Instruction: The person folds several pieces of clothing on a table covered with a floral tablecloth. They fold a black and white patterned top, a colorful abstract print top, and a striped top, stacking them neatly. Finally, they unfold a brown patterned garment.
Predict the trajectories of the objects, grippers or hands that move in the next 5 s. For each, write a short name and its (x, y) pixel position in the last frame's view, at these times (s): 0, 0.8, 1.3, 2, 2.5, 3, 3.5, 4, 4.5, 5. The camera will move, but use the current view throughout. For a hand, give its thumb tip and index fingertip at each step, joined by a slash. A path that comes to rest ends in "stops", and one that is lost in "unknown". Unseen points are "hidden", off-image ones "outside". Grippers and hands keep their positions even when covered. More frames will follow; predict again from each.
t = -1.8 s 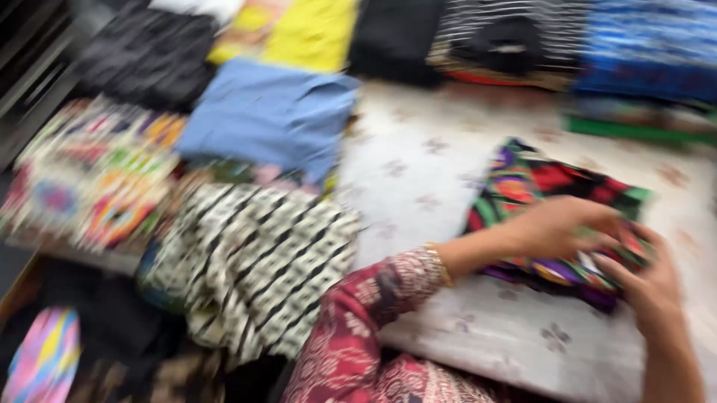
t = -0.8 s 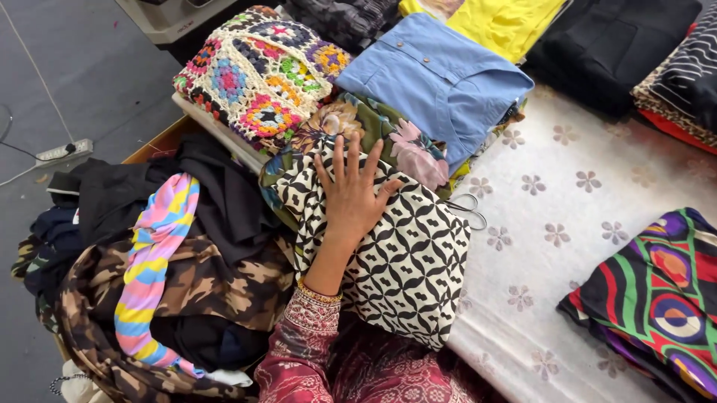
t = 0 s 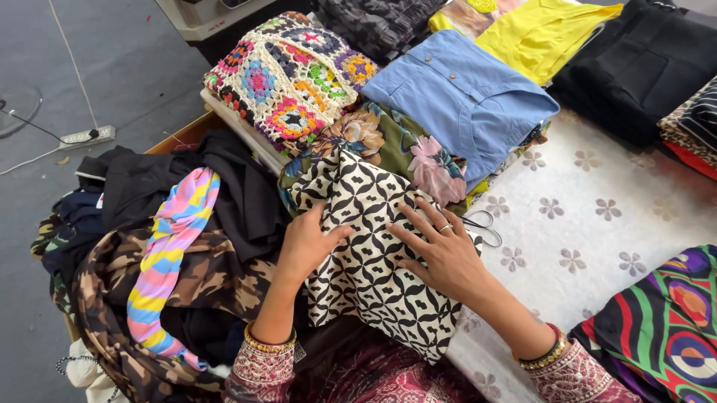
black and white patterned top: (379, 255) (377, 216) (393, 187) (395, 194) (399, 187) (410, 189) (433, 237) stops
colorful abstract print top: (661, 325) (661, 325) (661, 325) (661, 325) (661, 325) (661, 325) (661, 325) (661, 325) (706, 373) (452, 230)
left hand: (350, 227)/(335, 212) (365, 127)/(359, 123) (380, 106)/(371, 87) (372, 122)/(371, 112) (350, 160)/(339, 118) (337, 155)/(348, 122) (350, 158)/(353, 142) (340, 155)/(344, 141) (347, 158)/(353, 139) (353, 153)/(359, 131)
right hand: (398, 263)/(388, 224) (427, 228)/(438, 186) (453, 185)/(462, 154) (468, 216)/(438, 213) (368, 238)/(357, 188) (365, 232)/(362, 186) (486, 264)/(484, 230) (709, 361)/(679, 290) (653, 353)/(637, 323) (466, 212)/(462, 185)

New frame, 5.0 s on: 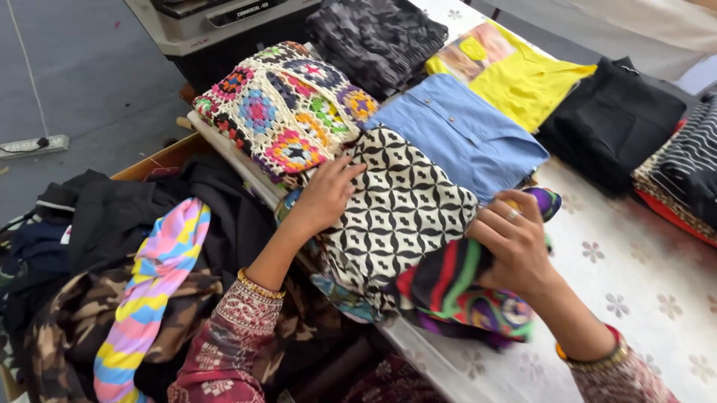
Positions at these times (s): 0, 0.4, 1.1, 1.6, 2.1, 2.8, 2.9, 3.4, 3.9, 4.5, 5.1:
colorful abstract print top: (470, 285) (354, 199) (382, 204) (405, 220) stops
left hand: (352, 186)/(360, 164) (319, 161)/(328, 134) (377, 188)/(375, 151) (411, 213)/(416, 161) (663, 392)/(706, 364) (655, 371)/(680, 348) (658, 374)/(681, 350) (657, 334)/(682, 294) outside (656, 362)/(694, 334) (619, 305)/(673, 263)
right hand: (474, 261)/(475, 235) (361, 174)/(346, 149) (387, 204)/(381, 160) (578, 269)/(589, 234) outside outside outside outside outside outside outside

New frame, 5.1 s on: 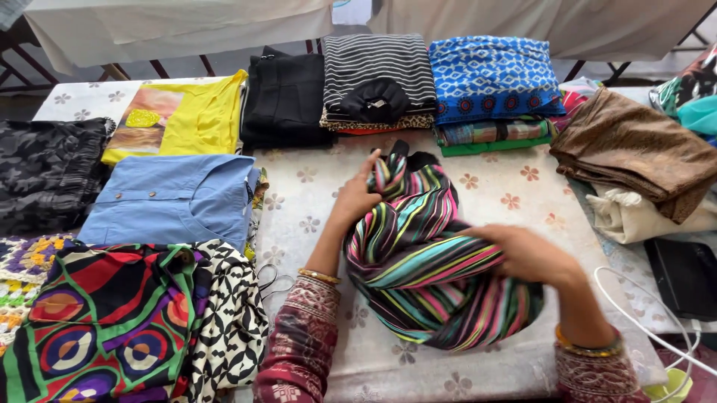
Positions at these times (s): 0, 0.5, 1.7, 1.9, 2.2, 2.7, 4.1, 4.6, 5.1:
multicolor striped garment with black band: (437, 257) (534, 210) (534, 208) (530, 206) (545, 202) (399, 207) (393, 140) (309, 225) hidden
left hand: (376, 201)/(373, 151) (356, 199)/(357, 194) (384, 194)/(378, 185) (384, 193)/(377, 185) (379, 192)/(380, 174) (190, 162)/(193, 158) unknown
right hand: (502, 271)/(467, 226) (416, 200)/(406, 172) (406, 187)/(404, 178) (391, 197)/(396, 182) (387, 192)/(387, 175) (409, 224)/(403, 200) outside (565, 283)/(546, 268) (556, 277)/(532, 249)

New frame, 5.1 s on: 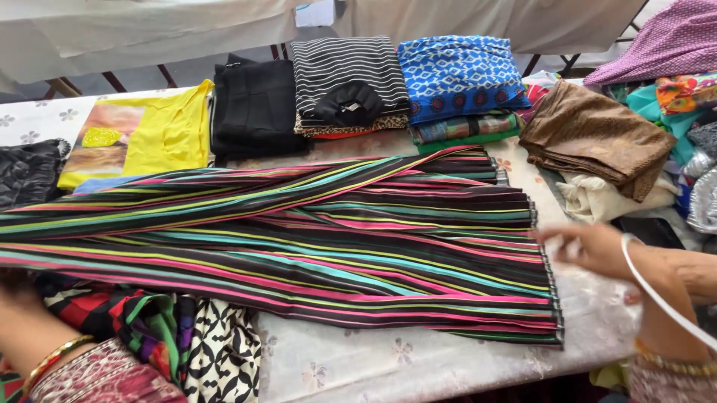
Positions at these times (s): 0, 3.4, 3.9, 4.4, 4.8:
multicolor striped garment with black band: hidden (348, 236) (337, 267) (313, 258) (318, 254)
right hand: (553, 260)/(529, 234) (673, 307)/(661, 291) (590, 261)/(589, 249) (495, 168)/(489, 150) (503, 179)/(491, 161)

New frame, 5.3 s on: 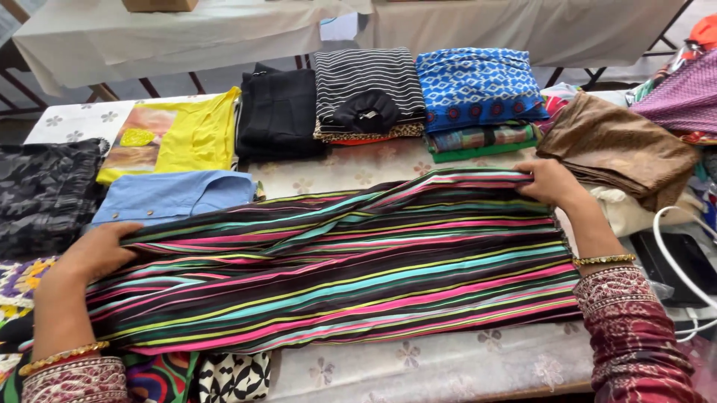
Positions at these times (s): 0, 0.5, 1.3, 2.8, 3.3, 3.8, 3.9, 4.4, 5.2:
multicolor striped garment with black band: (336, 266) (335, 283) (319, 285) (513, 241) (514, 240) (516, 238) (493, 236) (426, 240) (397, 239)
left hand: (133, 256)/(142, 225) (100, 260)/(110, 238) (103, 251)/(103, 245) (282, 201)/(293, 193) (356, 213)/(384, 182) (405, 242)/(410, 214) (408, 245)/(410, 217) (361, 193)/(381, 186) (295, 215)/(271, 169)
right hand: (519, 191)/(513, 169) (560, 222)/(552, 219) (535, 252)/(557, 210) unknown

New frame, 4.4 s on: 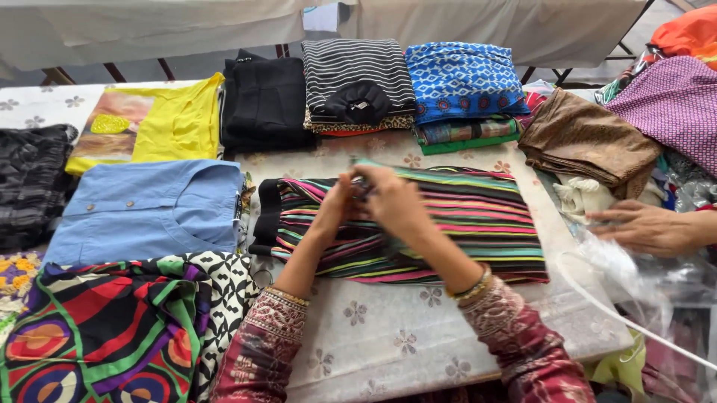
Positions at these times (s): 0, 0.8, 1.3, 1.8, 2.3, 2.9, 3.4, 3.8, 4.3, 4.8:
multicolor striped garment with black band: (414, 224) (385, 225) (418, 226) (447, 225) (444, 226) (449, 225) (414, 219) (438, 217) (465, 213) (476, 215)
left hand: (352, 178)/(371, 173) (285, 201)/(261, 155) (307, 193)/(324, 180) (341, 204)/(317, 192) (340, 200)/(327, 179) (347, 201)/(325, 171) (316, 210)/(304, 153) (375, 189)/(361, 122) (477, 188)/(475, 146) (510, 240)/(514, 203)
right hand: (376, 193)/(359, 166) (473, 206)/(493, 178) (498, 209)/(515, 168) (399, 260)/(393, 215) (373, 249)/(357, 224) (357, 236)/(350, 208) (382, 207)/(386, 182) (481, 182)/(472, 170) (480, 203)/(483, 175) (524, 201)/(539, 167)

